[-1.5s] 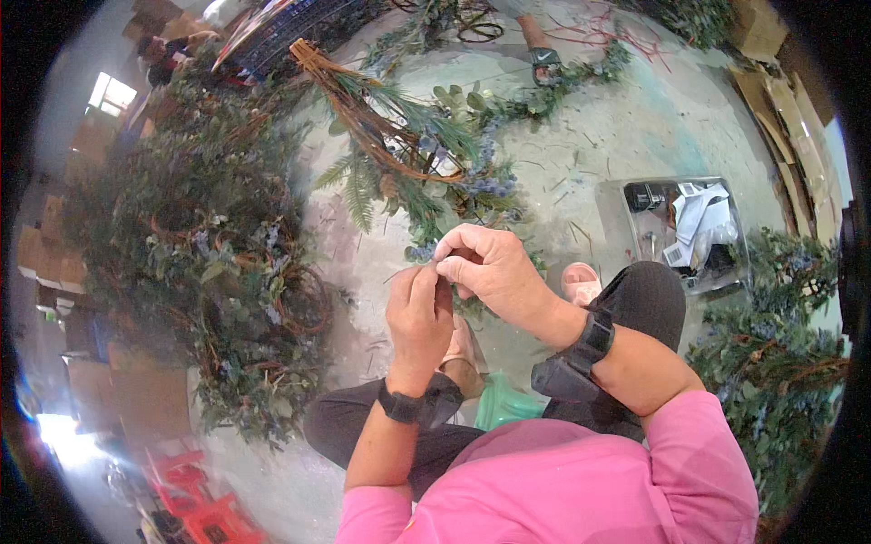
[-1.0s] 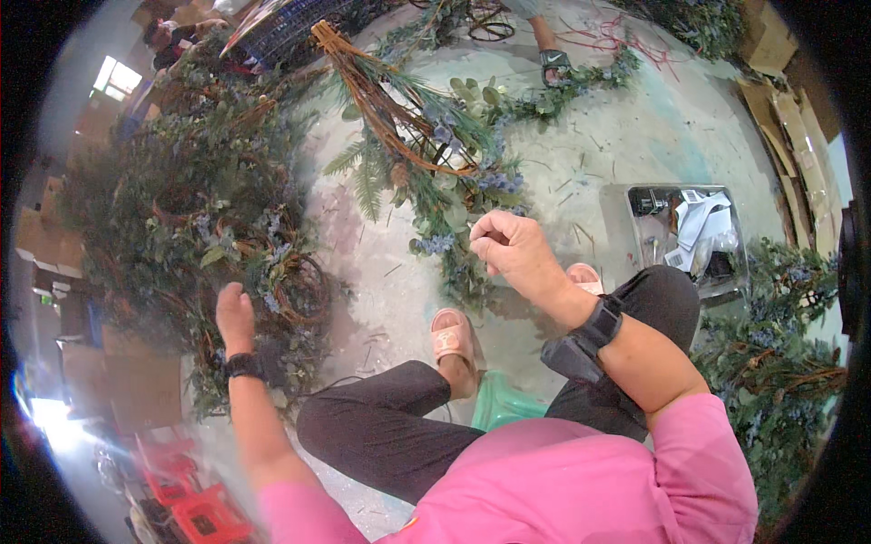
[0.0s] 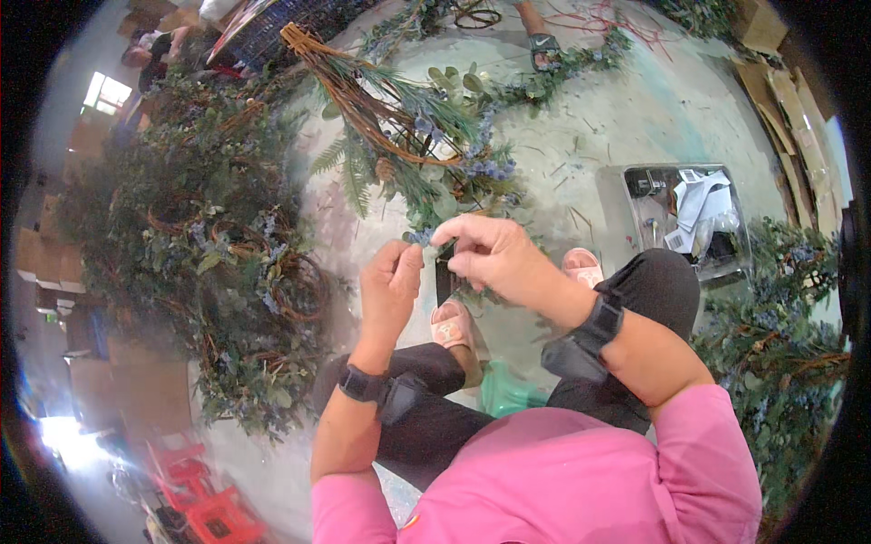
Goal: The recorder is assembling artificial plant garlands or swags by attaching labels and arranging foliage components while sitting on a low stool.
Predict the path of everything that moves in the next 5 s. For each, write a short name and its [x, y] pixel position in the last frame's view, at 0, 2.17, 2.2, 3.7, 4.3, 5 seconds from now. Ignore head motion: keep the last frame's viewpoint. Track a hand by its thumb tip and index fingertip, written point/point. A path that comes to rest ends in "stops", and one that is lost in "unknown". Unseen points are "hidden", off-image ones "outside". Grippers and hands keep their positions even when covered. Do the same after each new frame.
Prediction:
twig swag with greenery and blue berries: [419, 143] [419, 143] [419, 143] [412, 128] [409, 116] [413, 115]
black hang tag: [444, 279] [495, 243] [496, 247] [471, 205] [448, 195] [445, 195]
left hand: [416, 245]/[418, 268] [451, 197]/[446, 209] [451, 198]/[446, 210] [427, 169]/[411, 143] [423, 160]/[413, 135] [424, 157]/[413, 131]
right hand: [455, 265]/[445, 259] [476, 208]/[478, 212] [479, 202]/[481, 205] [467, 158]/[469, 160] [445, 166]/[451, 159] [444, 154]/[441, 147]

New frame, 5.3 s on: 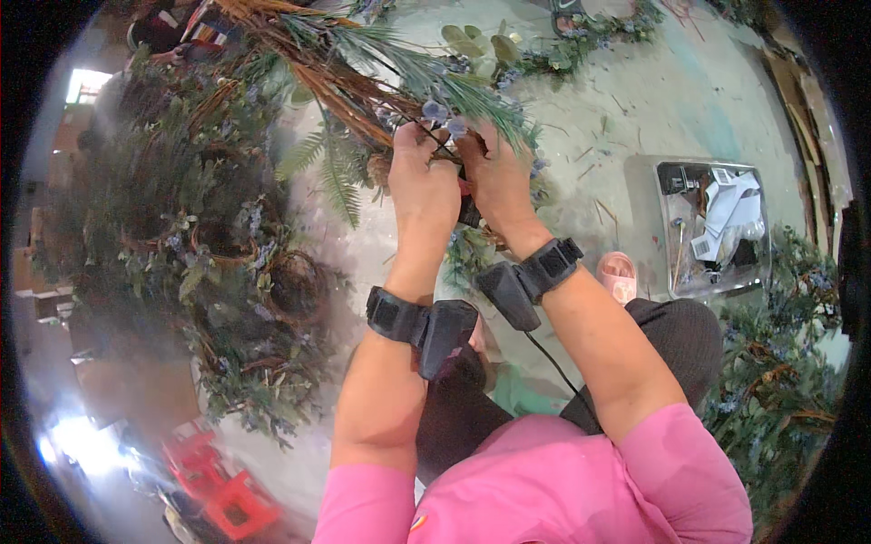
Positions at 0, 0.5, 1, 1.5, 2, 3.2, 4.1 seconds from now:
twig swag with greenery and blue berries: [422, 109] [419, 110] [423, 123] [423, 133] [428, 135] stops
black hang tag: [468, 211] [466, 176] [463, 208] [462, 207] [461, 205] [457, 215] [458, 202]
left hand: [440, 164]/[429, 126] [433, 164]/[403, 123] [445, 179]/[438, 174] [427, 181]/[418, 175] [439, 169]/[436, 170] [452, 170]/[443, 172] [443, 175]/[448, 166]
right hand: [463, 139]/[462, 125] [471, 144]/[470, 133] [468, 166]/[469, 165] [470, 158]/[467, 170] [480, 152]/[472, 160] [468, 166]/[467, 173] [473, 163]/[469, 174]

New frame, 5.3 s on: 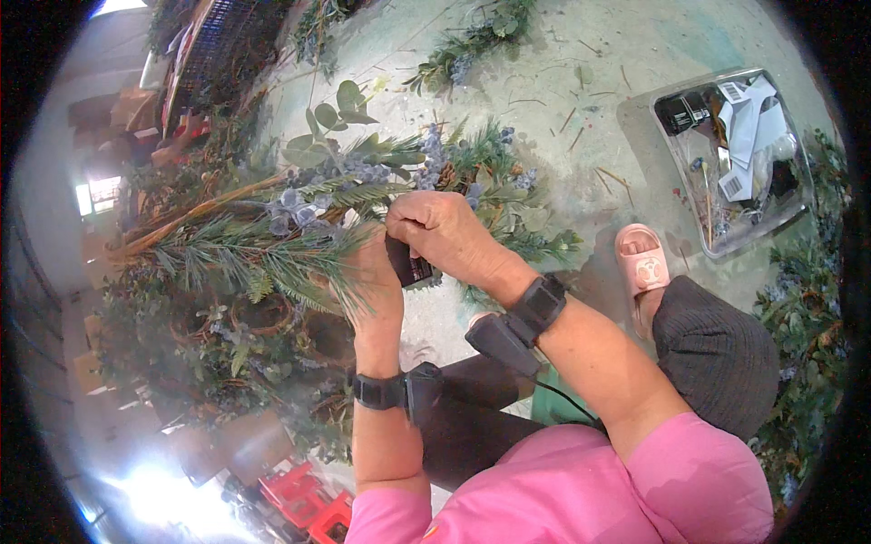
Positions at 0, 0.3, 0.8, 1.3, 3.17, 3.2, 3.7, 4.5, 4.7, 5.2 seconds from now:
twig swag with greenery and blue berries: [333, 211] [336, 213] [332, 215] [329, 211] [332, 243] [322, 254] [312, 317] [313, 335] [305, 366] [314, 332]
black hang tag: [412, 264] [417, 265] [417, 267] [407, 264] [423, 263] [423, 261] [378, 347] [377, 373] [358, 397] [396, 371]
left hand: [374, 231]/[373, 235] [386, 232]/[389, 235] [384, 228]/[390, 234] [372, 226]/[381, 231] [287, 272]/[276, 274] [294, 271]/[284, 273] [292, 300]/[281, 309] [250, 322]/[214, 289] [207, 349]/[186, 316] [200, 328]/[198, 308]
right hand: [399, 226]/[401, 229] [400, 229]/[404, 228] [396, 218]/[399, 228] [397, 214]/[405, 229] [420, 234]/[425, 237] [421, 231]/[425, 234] [220, 312]/[199, 241] [234, 315]/[215, 243] [243, 363]/[221, 286] [380, 365]/[368, 345]

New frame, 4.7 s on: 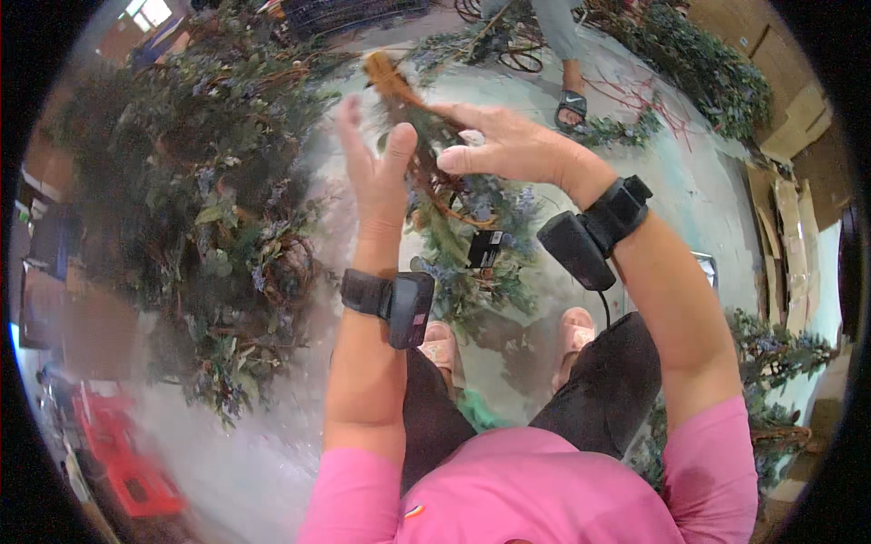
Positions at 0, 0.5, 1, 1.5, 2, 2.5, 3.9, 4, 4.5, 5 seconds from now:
twig swag with greenery and blue berries: [460, 204] [468, 194] [472, 206] [441, 216] [429, 219] [427, 223] [415, 227] [411, 230] [417, 248] [441, 248]
black hang tag: [485, 249] [498, 257] [508, 263] [495, 267] [479, 272] hidden hidden hidden hidden hidden
left hand: [410, 124]/[366, 97] [416, 111]/[397, 104] [402, 118]/[388, 115] [343, 147]/[334, 133] [331, 166]/[329, 145] [347, 171]/[342, 147] [377, 182]/[365, 161] [374, 183]/[360, 163] [393, 198]/[372, 167] [381, 215]/[376, 176]
right hand: [444, 158]/[437, 114] [459, 261]/[462, 240] [389, 238]/[397, 215] [471, 251]/[466, 247] [445, 205]/[445, 183] [440, 209]/[444, 205] [467, 194]/[460, 188] [459, 221]/[448, 182] [462, 213]/[460, 208] [460, 218]/[465, 224]

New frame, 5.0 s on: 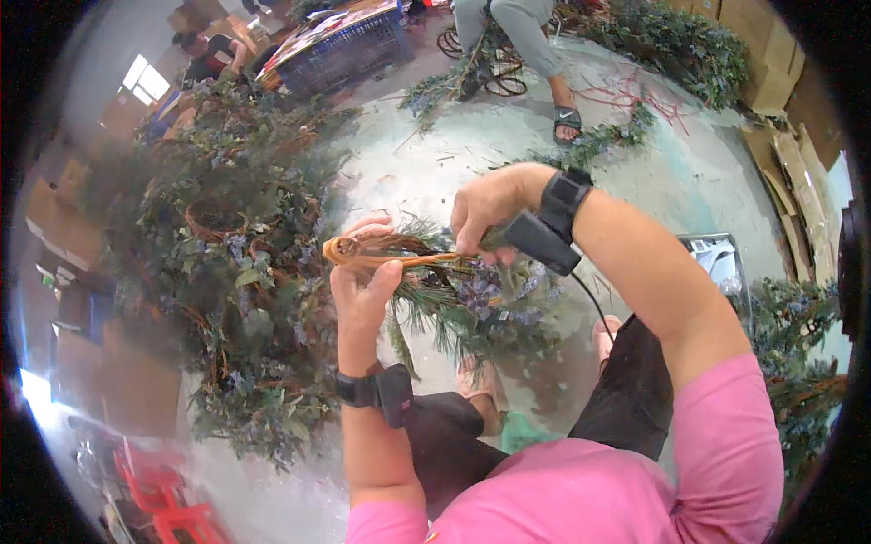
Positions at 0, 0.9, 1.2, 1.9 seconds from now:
twig swag with greenery and blue berries: [456, 283] [433, 266] [443, 265] [448, 273]
black hang tag: hidden [476, 299] [482, 299] [494, 309]
left hand: [399, 263]/[389, 230] [324, 240]/[323, 219] [319, 244]/[317, 219] [336, 258]/[330, 226]
right hand: [469, 254]/[475, 258] [527, 216]/[526, 223] [514, 266]/[518, 272] [470, 278]/[467, 275]

